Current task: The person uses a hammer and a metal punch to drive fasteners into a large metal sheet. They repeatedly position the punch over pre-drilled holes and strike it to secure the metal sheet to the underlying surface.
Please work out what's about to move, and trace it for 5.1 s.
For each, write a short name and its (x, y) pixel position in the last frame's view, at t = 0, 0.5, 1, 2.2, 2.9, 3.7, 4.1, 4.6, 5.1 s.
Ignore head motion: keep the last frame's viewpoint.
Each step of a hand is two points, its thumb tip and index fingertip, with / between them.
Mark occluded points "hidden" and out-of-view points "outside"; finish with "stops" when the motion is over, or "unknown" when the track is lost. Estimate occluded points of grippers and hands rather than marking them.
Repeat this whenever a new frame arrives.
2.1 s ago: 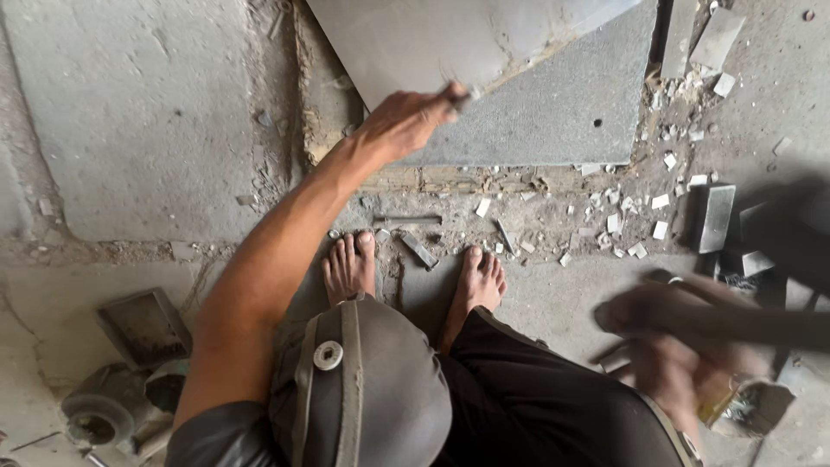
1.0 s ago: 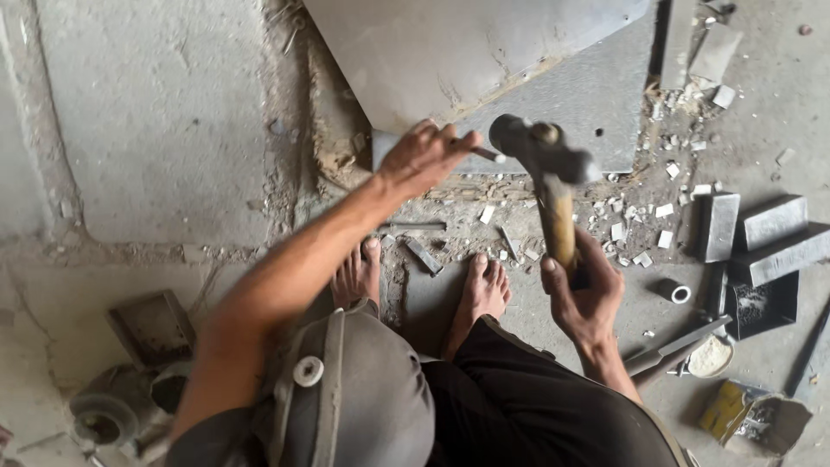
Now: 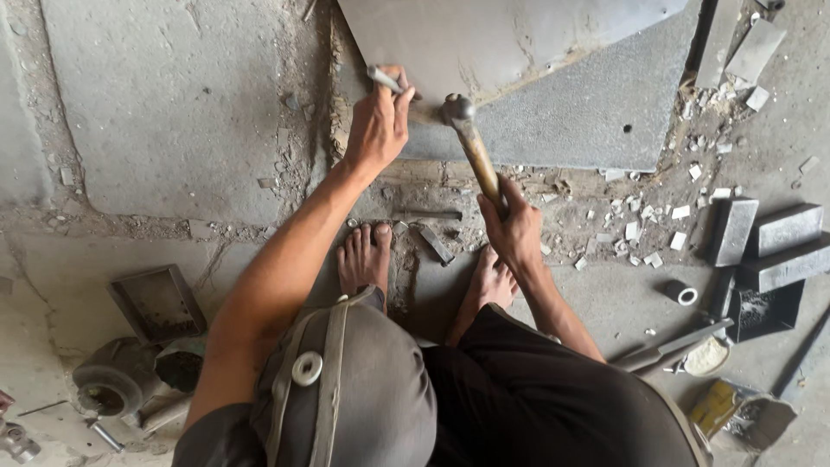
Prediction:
ball-peen hammer with wooden handle: (477, 156) (552, 250) (556, 247) (556, 247) (538, 249) (547, 84) (517, 98) (502, 122) (501, 154)
large grey metal sheet: (486, 36) (488, 11) (372, 30) (237, 20) (250, 22) (274, 51) stops
long pointed steel scriber rod: (392, 84) (390, 136) (227, 239) (184, 112) (314, 156) (416, 65) (416, 53) (428, 41) (368, 96)
left hand: (405, 89)/(399, 72) (410, 111)/(403, 124) (239, 210)/(242, 223) (210, 146)/(196, 160) (341, 132)/(328, 138) (441, 96)/(461, 29) (441, 83)/(463, 18) (444, 61)/(474, 8) (406, 127)/(422, 73)
right hand: (486, 199)/(501, 178) (540, 274)/(530, 271) (579, 182)/(587, 170) (505, 202)/(501, 193) (524, 277)/(544, 259) (544, 109)/(567, 63) (521, 131)/(540, 87) (506, 157)/(524, 115) (504, 193)/(520, 153)

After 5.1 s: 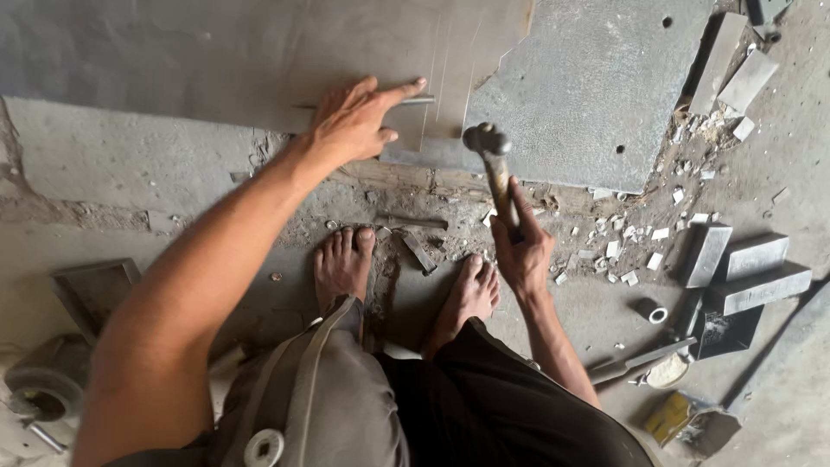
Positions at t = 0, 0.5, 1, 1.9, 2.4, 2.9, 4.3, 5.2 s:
ball-peen hammer with wooden handle: (498, 182) (459, 178) (468, 159) (569, 225) (566, 221) (566, 221) (557, 237) (513, 194)
large grey metal sheet: (266, 62) (266, 62) (266, 62) (255, 47) (273, 71) (286, 60) stops
long pointed steel scriber rod: (363, 104) (373, 100) (379, 106) (338, 131) (395, 159) (381, 184) (406, 198) (406, 198)
short steel punch: (510, 264) (510, 264) (510, 264) (510, 264) (510, 264) (510, 264) (447, 97) (456, 62)
left hand: (400, 139)/(423, 86) (410, 137)/(419, 74) (410, 138)/(422, 78) (341, 137)/(385, 112) (382, 169)/(419, 148) (385, 193)/(403, 178) (444, 100)/(449, 98) (455, 123)/(463, 114)
right hand: (497, 220)/(517, 181) (467, 212)/(480, 177) (471, 191)/(490, 152) (558, 235)/(574, 219) (527, 235)/(531, 224) (521, 255)/(524, 245) (535, 268)/(550, 248) (515, 261)/(544, 217)

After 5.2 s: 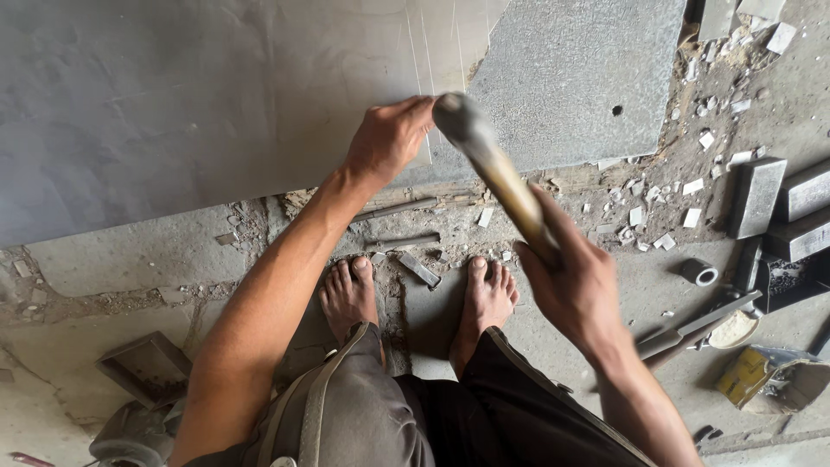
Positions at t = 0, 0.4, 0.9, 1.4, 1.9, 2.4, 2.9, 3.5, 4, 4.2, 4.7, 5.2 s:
ball-peen hammer with wooden handle: (503, 184) (576, 222) (575, 220) (575, 213) (587, 199) (553, 164) (599, 204) (599, 204) (599, 204) (599, 204) (599, 204) (606, 191)
short steel punch: (409, 57) (407, 37) (426, 50) (432, 59) (439, 70) (419, 44) (443, 117) hidden hidden hidden hidden hidden
left hand: (434, 114)/(440, 103) (413, 38)/(414, 33) (430, 53)/(431, 43) (442, 64)/(439, 52) (448, 75)/(450, 62) (431, 51)/(434, 44) (450, 124)/(452, 124) (414, 151)/(418, 78) (411, 149)/(421, 74) (413, 149)/(421, 75) (414, 157)/(421, 81) (411, 160)/(418, 79)
right hand: (521, 254)/(543, 202) (555, 272)/(586, 229) (555, 260)/(583, 227) (555, 248)/(579, 218) (576, 243)/(599, 201) (547, 213)/(571, 168) (573, 232)/(588, 215) (468, 133)/(449, 106) (452, 126)/(451, 109) (463, 131)/(452, 111) (455, 112)/(455, 107) (587, 207)/(614, 190)

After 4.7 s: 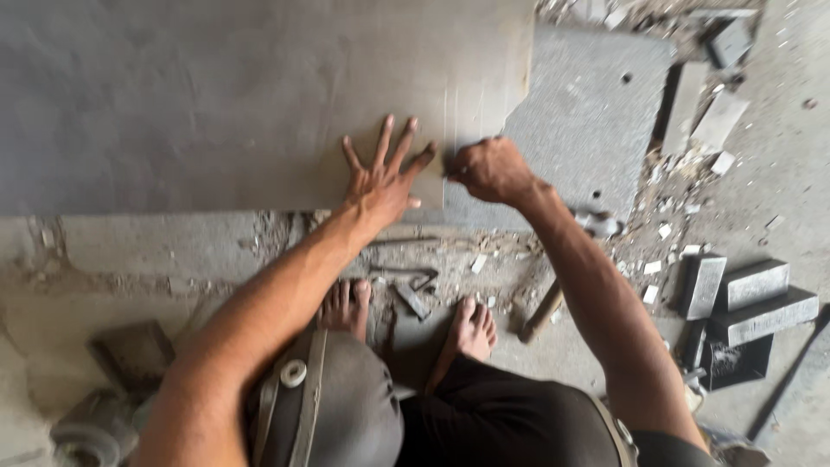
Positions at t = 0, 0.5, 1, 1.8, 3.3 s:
ball-peen hammer with wooden handle: (565, 272) (578, 259) (506, 262) (499, 232) (524, 238)
right hand: (458, 174)/(458, 171) (562, 273)/(585, 261) (492, 262)/(489, 252) (506, 220)/(494, 219) (512, 248)/(514, 227)

